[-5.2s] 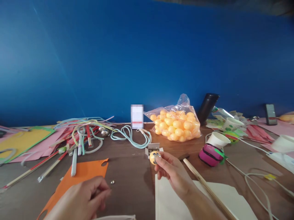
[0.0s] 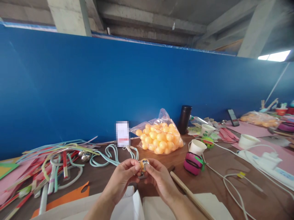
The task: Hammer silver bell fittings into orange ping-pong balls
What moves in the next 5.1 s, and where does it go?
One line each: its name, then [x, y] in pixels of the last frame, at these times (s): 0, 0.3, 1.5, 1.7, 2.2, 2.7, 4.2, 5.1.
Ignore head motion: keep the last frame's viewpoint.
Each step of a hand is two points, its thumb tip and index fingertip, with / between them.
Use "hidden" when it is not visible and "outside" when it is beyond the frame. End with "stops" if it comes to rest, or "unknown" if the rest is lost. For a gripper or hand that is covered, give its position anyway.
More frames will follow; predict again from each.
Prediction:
right hand: [146, 164]/[143, 163] [146, 165]/[143, 164] [144, 168]/[141, 166] [144, 168]/[141, 167] stops

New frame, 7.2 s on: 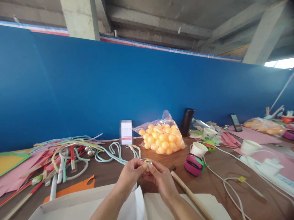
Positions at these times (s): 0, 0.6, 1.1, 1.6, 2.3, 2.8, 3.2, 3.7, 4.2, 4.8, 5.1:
orange ping-pong ball with silver fittings: [148, 165] [147, 165] [147, 164] [147, 165] [139, 172] [141, 173] [142, 175] [138, 174] [129, 167] stops
small hammer with wooden handle: [188, 191] [188, 191] [188, 191] [188, 191] [188, 191] [188, 191] [188, 191] [188, 191] [182, 185] [175, 168] [146, 177]
left hand: [148, 163]/[144, 168] [146, 160]/[144, 163] [148, 162]/[148, 160] [147, 164]/[148, 164] [140, 176]/[144, 170] [141, 180]/[140, 164] [141, 183]/[141, 166] [137, 175]/[142, 171] [126, 169]/[130, 164] [125, 166]/[128, 164] [126, 166]/[127, 158]
right hand: [149, 163]/[145, 159] [150, 162]/[143, 161] [151, 161]/[144, 158] [150, 164]/[146, 156] [143, 172]/[138, 163] [142, 179]/[141, 162] [142, 184]/[140, 166] [149, 169]/[144, 160] [184, 186]/[180, 181] [174, 166]/[171, 158] [152, 171]/[146, 156]

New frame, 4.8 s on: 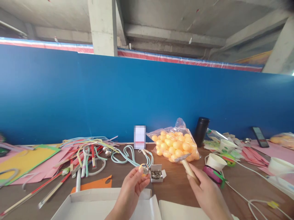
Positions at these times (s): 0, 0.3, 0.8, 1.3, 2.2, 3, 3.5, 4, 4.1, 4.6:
small hammer with wooden handle: [193, 177] [172, 178] [171, 175] [174, 175] [176, 176] [182, 176] [185, 175] [185, 180] stops
left hand: [143, 169]/[144, 167] [143, 169]/[142, 162] stops
right hand: [190, 176]/[187, 167] [170, 177]/[164, 161] [169, 178]/[163, 162] [169, 179]/[163, 164] [168, 181]/[161, 166] [168, 181]/[161, 166] [170, 180]/[164, 166] [166, 183]/[158, 169] stops

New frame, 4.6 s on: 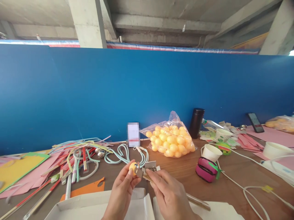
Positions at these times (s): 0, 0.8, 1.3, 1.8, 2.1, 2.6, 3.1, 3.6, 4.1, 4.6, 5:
small hammer with wooden handle: [164, 186] [165, 186] [164, 187] [163, 184] [165, 180] [165, 182] [166, 183] [164, 186] stops
right hand: [157, 182]/[148, 169] [159, 182]/[149, 168] [157, 183]/[145, 174] [158, 180]/[150, 166] [162, 178]/[155, 162] [161, 179]/[153, 164] [161, 179]/[152, 165] [159, 182]/[150, 168] [158, 183]/[148, 170] stops

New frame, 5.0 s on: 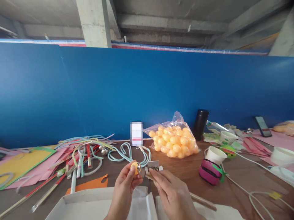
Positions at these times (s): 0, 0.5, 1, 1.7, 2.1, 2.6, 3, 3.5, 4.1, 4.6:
right hand: [159, 182]/[150, 169] [159, 182]/[150, 169] [161, 181]/[154, 167] [160, 182]/[152, 168] [160, 182]/[152, 168] [160, 181]/[153, 167] [161, 180]/[155, 166] [160, 183]/[150, 170] [159, 185]/[147, 176] [159, 185]/[148, 174]

